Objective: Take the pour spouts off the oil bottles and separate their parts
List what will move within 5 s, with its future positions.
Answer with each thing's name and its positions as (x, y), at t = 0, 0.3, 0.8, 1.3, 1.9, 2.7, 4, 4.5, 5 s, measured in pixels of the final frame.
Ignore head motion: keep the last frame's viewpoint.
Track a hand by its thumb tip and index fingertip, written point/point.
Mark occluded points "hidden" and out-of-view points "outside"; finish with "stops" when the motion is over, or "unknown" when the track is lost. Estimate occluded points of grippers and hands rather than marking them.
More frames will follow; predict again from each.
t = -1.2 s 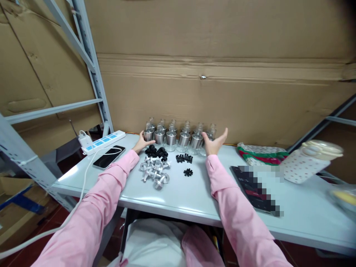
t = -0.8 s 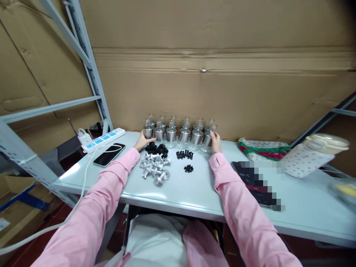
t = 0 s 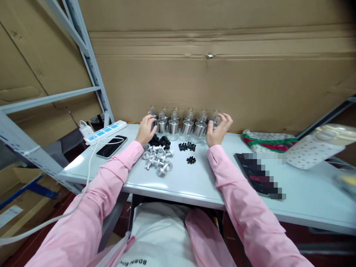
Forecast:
silver metal pour spout: hidden hidden (172, 152) (178, 145) (179, 155) stops
left hand: (156, 126)/(155, 121) (159, 136)/(159, 142) (163, 145)/(162, 150) (171, 147)/(166, 149) (177, 151)/(174, 155) (183, 169)/(173, 157) (183, 166)/(173, 157) stops
right hand: (212, 122)/(216, 116) (181, 142)/(176, 141) (176, 152)/(174, 152) (181, 148)/(184, 146) (184, 148)/(186, 157) (179, 147)/(183, 154) (187, 157)/(187, 157) stops

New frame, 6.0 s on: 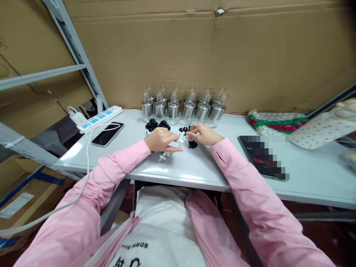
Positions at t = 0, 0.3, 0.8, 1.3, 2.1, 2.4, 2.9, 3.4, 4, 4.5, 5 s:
silver metal pour spout: (181, 139) (181, 140) (181, 140) (181, 140) (181, 139) (181, 140) (181, 140) (181, 139) (183, 141) (185, 133) (190, 120)
left hand: (183, 151)/(173, 142) (183, 151)/(173, 142) (183, 151)/(172, 142) (183, 151)/(173, 142) (180, 147)/(174, 141) (178, 147)/(173, 141) (180, 148)/(174, 141) (181, 148)/(174, 140) (183, 154)/(175, 144) (175, 137)/(173, 133) (162, 127)/(167, 127)
right hand: (186, 134)/(188, 140) (189, 131)/(187, 135) (193, 135)/(192, 134) (195, 136)/(193, 136) (189, 138)/(190, 133) (188, 140)/(189, 134) (190, 135)/(180, 132) (189, 135)/(179, 133) (189, 136)/(183, 136) (192, 130)/(188, 130) (194, 121)/(194, 118)

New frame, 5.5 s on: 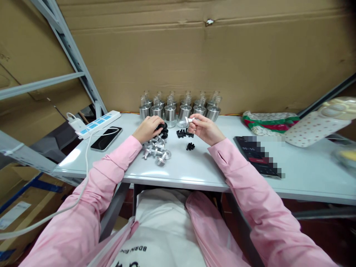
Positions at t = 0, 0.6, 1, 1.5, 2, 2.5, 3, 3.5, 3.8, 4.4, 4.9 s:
silver metal pour spout: (188, 121) (184, 129) (183, 130) (181, 134) (181, 135) (180, 133) (179, 133) (180, 134) (181, 135) (178, 132) (178, 131)
black round spout stopper: (161, 127) (177, 133) (180, 133) (178, 138) (177, 141) (177, 140) (176, 141) (177, 141) (179, 139) (177, 135) (177, 134)
left hand: (162, 128)/(163, 126) (172, 136)/(174, 136) (176, 139)/(176, 138) (177, 144)/(182, 133) (177, 147)/(184, 139) (177, 146)/(182, 138) (177, 146)/(180, 139) (177, 146)/(180, 141) (179, 146)/(182, 135) (176, 139)/(181, 131) (175, 138)/(180, 130)
right hand: (192, 121)/(192, 119) (189, 126)/(188, 125) (187, 128)/(186, 127) (186, 132)/(184, 131) (183, 133)/(179, 132) (183, 131)/(179, 129) (183, 133)/(179, 134) (184, 130)/(182, 136) (183, 130)/(183, 135) (178, 139)/(178, 131) (178, 140)/(177, 130)

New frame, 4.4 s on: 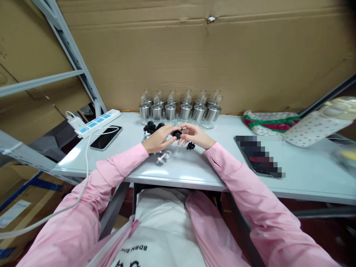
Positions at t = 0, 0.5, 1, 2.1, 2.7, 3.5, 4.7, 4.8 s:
small black spout tip cap: hidden hidden hidden hidden hidden (191, 133) (180, 126) (179, 127)
left hand: (176, 139)/(181, 130) (175, 137)/(180, 130) (173, 139)/(176, 133) (172, 142)/(168, 138) (174, 138)/(175, 129) (174, 140)/(179, 133) (171, 141)/(175, 136) (171, 141)/(175, 137)
right hand: (178, 138)/(178, 131) (179, 139)/(177, 130) (179, 140)/(175, 132) (178, 143)/(175, 138) (177, 138)/(181, 130) (191, 131)/(190, 132) (183, 130)/(186, 129) (183, 131)/(186, 130)

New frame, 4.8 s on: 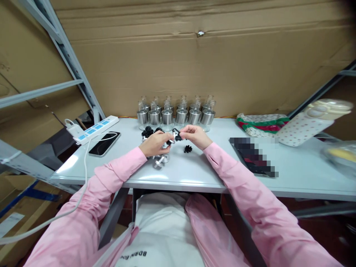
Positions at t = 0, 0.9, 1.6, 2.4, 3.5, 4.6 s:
silver metal pour spout: (173, 138) (172, 139) (169, 144) (171, 147) (174, 138) (179, 136)
black round spout stopper: (170, 142) (167, 142) (166, 146) (168, 149) (173, 141) (176, 137)
small black spout tip cap: (176, 131) (175, 134) (174, 140) (177, 143) (175, 130) (183, 133)
left hand: (168, 145)/(173, 141) (167, 146)/(177, 131) (166, 148)/(175, 136) (168, 150)/(177, 142) (173, 143)/(172, 139) (172, 141)/(175, 136)
right hand: (180, 135)/(183, 134) (177, 141)/(179, 138) (175, 147)/(170, 140) (174, 152)/(177, 144) (177, 136)/(172, 135) (182, 139)/(180, 132)

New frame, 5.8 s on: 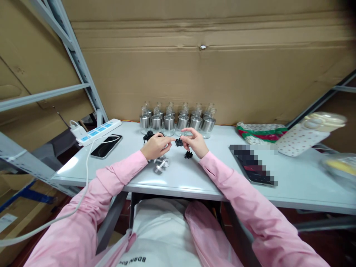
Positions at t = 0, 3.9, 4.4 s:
silver metal pour spout: (181, 141) hidden (200, 116)

